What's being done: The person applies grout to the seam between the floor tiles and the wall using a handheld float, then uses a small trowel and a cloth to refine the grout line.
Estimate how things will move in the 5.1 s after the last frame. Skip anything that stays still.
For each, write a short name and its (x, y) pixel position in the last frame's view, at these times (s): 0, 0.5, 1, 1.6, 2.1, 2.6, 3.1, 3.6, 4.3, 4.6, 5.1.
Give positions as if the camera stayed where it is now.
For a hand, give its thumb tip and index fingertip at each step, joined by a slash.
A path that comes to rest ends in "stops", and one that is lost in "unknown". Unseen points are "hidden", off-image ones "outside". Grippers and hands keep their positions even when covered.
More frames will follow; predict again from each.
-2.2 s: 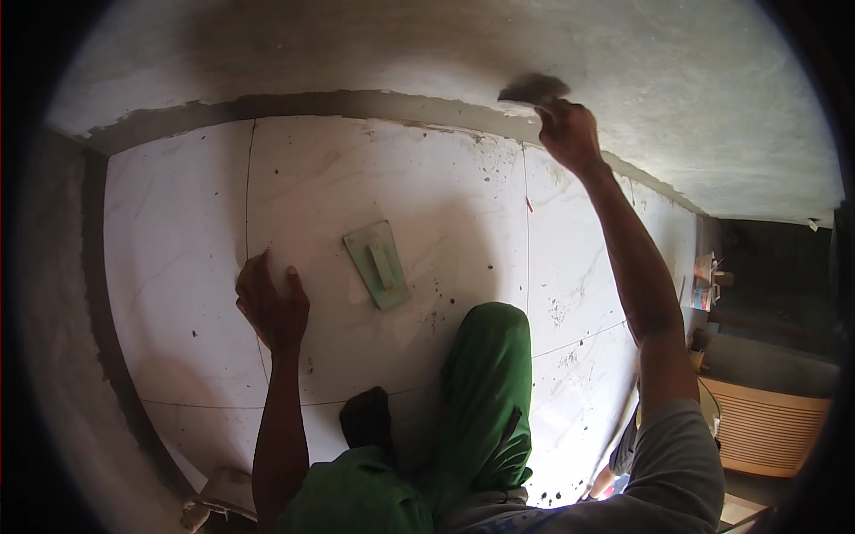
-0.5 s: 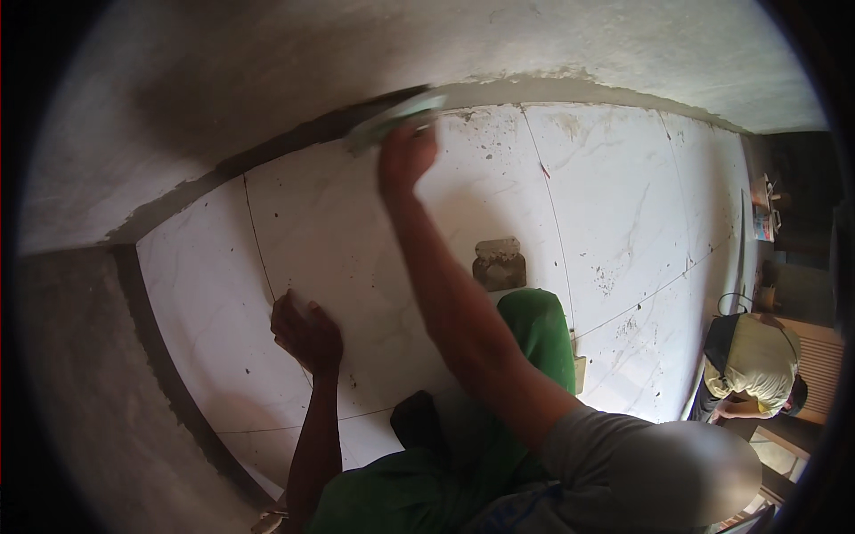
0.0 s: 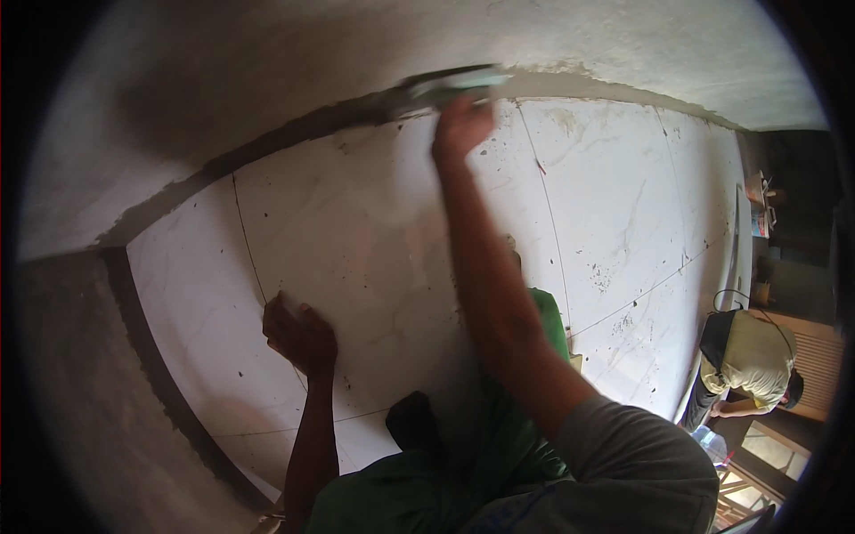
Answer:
green grout float: (452, 88) (487, 91) (392, 116) (262, 253) (413, 296) (322, 176) (328, 111) (320, 133) (277, 135) (290, 118) (223, 173)
left hand: (304, 306)/(277, 294) (306, 305)/(280, 291) (302, 309)/(278, 295) (305, 309)/(278, 296) (397, 308)/(407, 282) (304, 167)/(297, 168) (315, 121)/(287, 126) (311, 142)/(298, 148) (264, 147)/(254, 154) (274, 135)/(255, 145) (220, 178)/(218, 182)
right hand: (465, 91)/(467, 86) (500, 91)/(491, 100) (401, 120)/(407, 122) (279, 242)/(276, 231) (440, 288)/(417, 282) (601, 232)/(621, 223) (602, 239)/(621, 229) stops

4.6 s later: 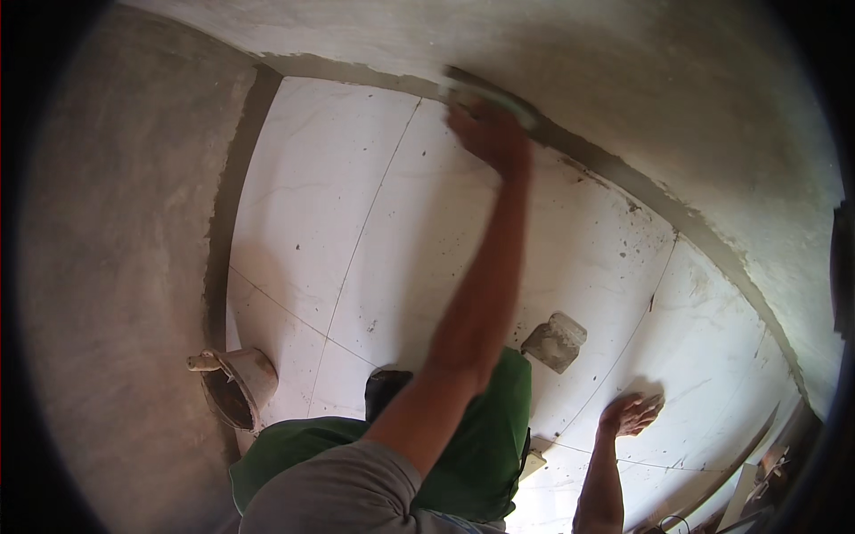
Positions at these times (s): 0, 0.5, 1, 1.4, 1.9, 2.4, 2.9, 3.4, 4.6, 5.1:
green grout float: (489, 97) (401, 95) (414, 95) (552, 122) (474, 113) (540, 145) (574, 165) (453, 99) (427, 99) (608, 197)
left hand: (467, 101)/(445, 95) (396, 97)/(391, 98) (405, 95)/(396, 97) (541, 123)/(510, 111) (470, 114)/(458, 111) (529, 145)/(503, 139) (566, 161)/(548, 158) (435, 100)/(429, 100) (423, 100)/(415, 95) (591, 194)/(570, 184)

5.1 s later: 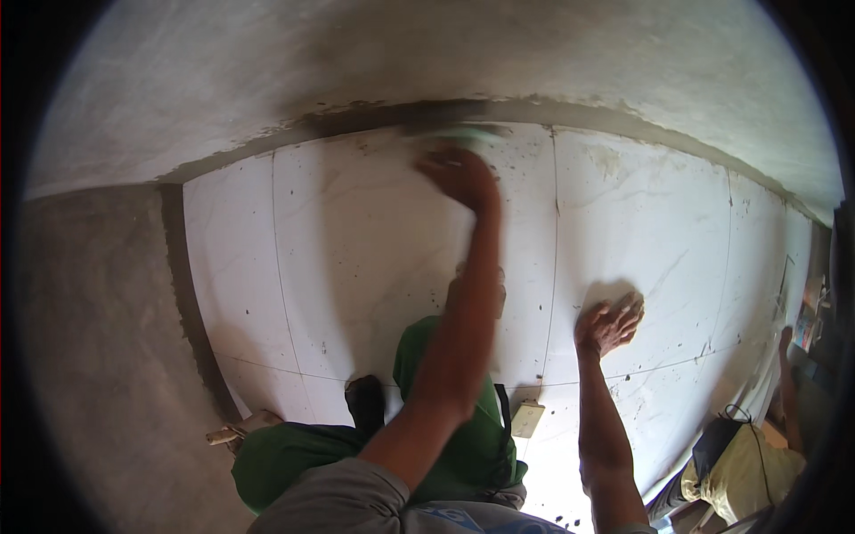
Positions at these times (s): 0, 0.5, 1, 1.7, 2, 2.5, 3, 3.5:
green grout float: (458, 136) (543, 127) (359, 131) (653, 226) (458, 248) (256, 405) outside outside
left hand: (438, 143)/(418, 145) (530, 135)/(504, 130) (349, 130)/(332, 134) (653, 211)/(655, 193) (459, 227)/(467, 198) (220, 414)/(206, 335) outside outside
right hand: (608, 301)/(636, 293) (604, 301)/(633, 291) (604, 302)/(634, 292) (598, 296)/(631, 288) (602, 299)/(635, 291) (586, 341)/(612, 325) (550, 433)/(577, 433) (543, 436)/(574, 437)

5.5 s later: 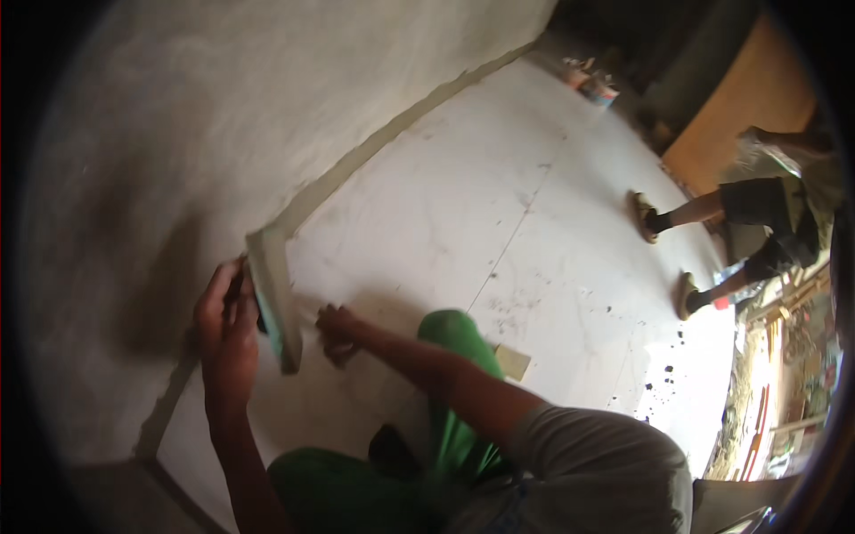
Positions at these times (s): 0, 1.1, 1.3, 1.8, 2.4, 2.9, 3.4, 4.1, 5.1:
green grout float: (274, 300) (269, 313) (280, 309) (294, 297) (270, 290) (272, 291) (281, 291) (284, 291) (258, 288)
small metal scraper trowel: (339, 344) (330, 261) (326, 251) (325, 241) (313, 315) (344, 244) (343, 244) (309, 232) (374, 261)
left hand: (240, 277)/(247, 261) (244, 301)/(259, 282) (258, 296)/(274, 279) (275, 279)/(294, 273) (242, 267)/(265, 271) (255, 274)/(273, 274) (261, 261)/(266, 278) (263, 256)/(264, 273) (235, 274)/(251, 268)
right hand: (322, 341)/(320, 329) (350, 276)/(347, 279) (340, 263)/(330, 260) (331, 256)/(323, 250) (321, 332)/(311, 326) (353, 247)/(348, 247) (359, 258)/(343, 248) (336, 246)/(310, 237) (387, 268)/(381, 265)

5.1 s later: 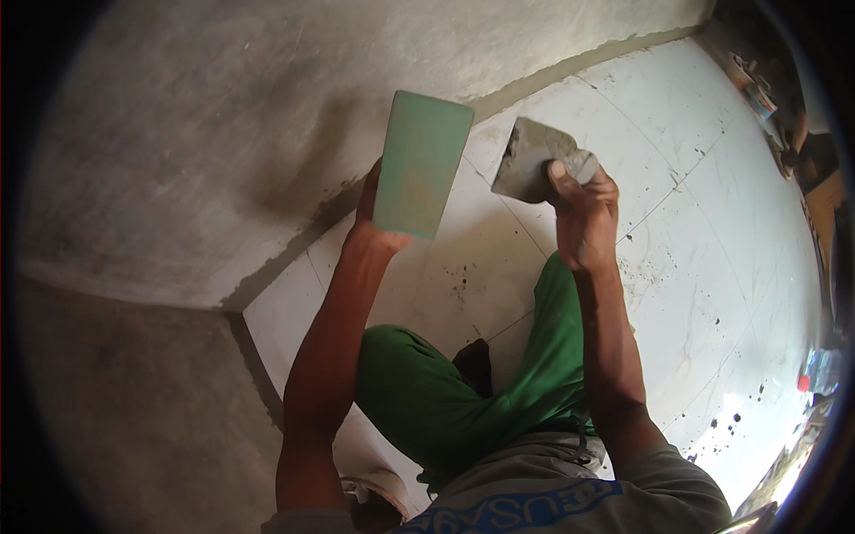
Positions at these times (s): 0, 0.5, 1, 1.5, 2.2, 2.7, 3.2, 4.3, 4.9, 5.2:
green grout float: (421, 164) (410, 152) (402, 148) (389, 149) (418, 191) (446, 230) (434, 189) (416, 176) (403, 175) (417, 178)
small metal scraper trowel: (538, 162) (486, 159) (490, 173) (480, 197) (539, 188) (545, 167) (562, 195) (504, 190) (483, 204) (509, 184)
left hand: (402, 147)/(419, 146) (395, 136)/(411, 132) (389, 136)/(397, 133) (370, 138)/(385, 136) (405, 159)/(417, 161) (441, 193)/(454, 195) (440, 160)/(455, 156) (406, 159)/(422, 148) (402, 166)/(414, 156) (412, 160)/(423, 152)
right hand: (549, 169)/(545, 165) (497, 168)/(492, 161) (503, 188)/(496, 188) (488, 210)/(485, 208) (569, 195)/(564, 183) (563, 173)/(560, 171) (575, 203)/(579, 198) (523, 198)/(515, 191) (508, 210)/(500, 207) (525, 195)/(517, 196)

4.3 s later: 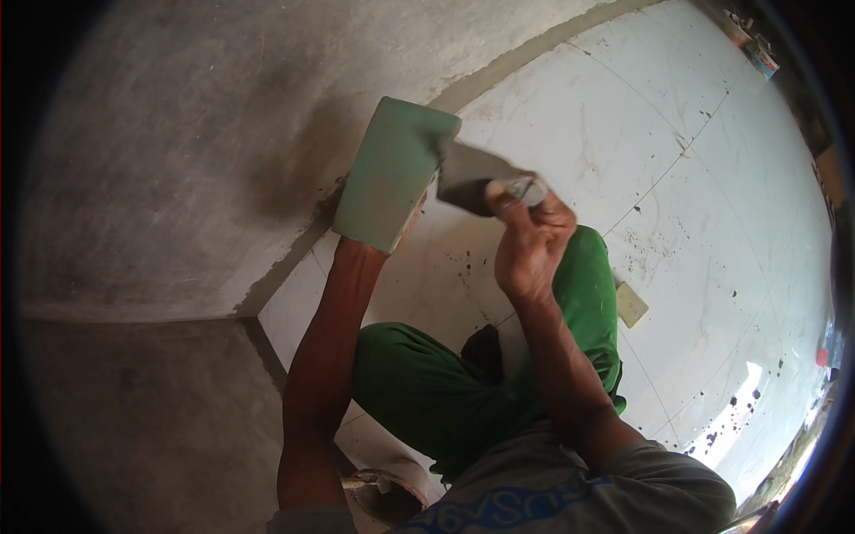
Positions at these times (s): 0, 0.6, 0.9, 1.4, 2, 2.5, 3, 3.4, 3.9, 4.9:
green grout float: (394, 174) (386, 172) (397, 174) (392, 172) (408, 175) (446, 190) (445, 190) (431, 191) (433, 202) (403, 162)
small metal scraper trowel: (484, 180) (461, 198) (488, 173) (471, 188) (521, 180) (506, 181) (510, 180) (530, 149) (507, 189) (490, 172)
left hand: (381, 158)/(397, 143) (382, 163)/(395, 151) (389, 158)/(400, 147) (390, 158)/(403, 147) (389, 151)/(411, 144) (437, 158)/(459, 169) (433, 160)/(452, 171) (420, 165)/(434, 173) (424, 177)/(440, 183) (386, 155)/(401, 148)
right hand: (505, 187)/(496, 180) (489, 202)/(480, 199) (507, 183)/(499, 185) (495, 193)/(490, 197) (549, 177)/(540, 174) (522, 172)/(519, 177) (532, 170)/(529, 176) (554, 151)/(539, 141) (546, 202)/(511, 194) (497, 202)/(492, 173)

